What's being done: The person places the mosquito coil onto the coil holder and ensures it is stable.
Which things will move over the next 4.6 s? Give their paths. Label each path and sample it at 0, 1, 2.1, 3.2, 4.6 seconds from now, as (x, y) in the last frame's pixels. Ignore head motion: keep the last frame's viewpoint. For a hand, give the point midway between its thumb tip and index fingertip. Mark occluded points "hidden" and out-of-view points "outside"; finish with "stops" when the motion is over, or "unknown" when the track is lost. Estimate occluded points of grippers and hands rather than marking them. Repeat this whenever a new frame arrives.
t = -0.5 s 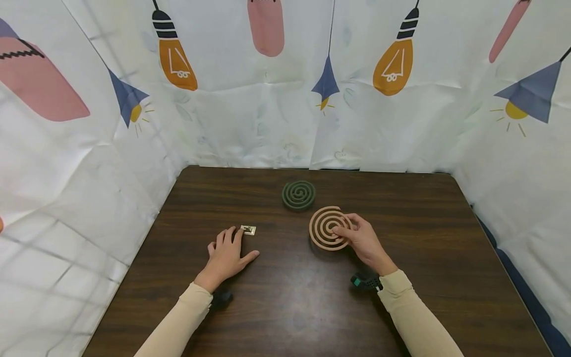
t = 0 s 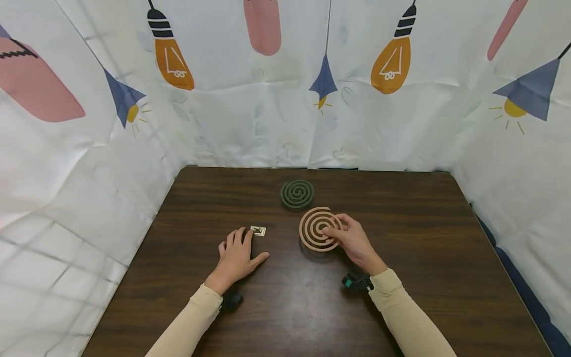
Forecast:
tan spiral mosquito coil: (320, 229) (309, 228) (301, 226) (295, 227) (290, 231)
small metal coil holder: (258, 231) (274, 231) (286, 232) stops
left hand: (250, 243) (267, 244) (279, 246) (281, 247) (276, 249)
right hand: (318, 226) (307, 225) (297, 222) (289, 222) (286, 224)

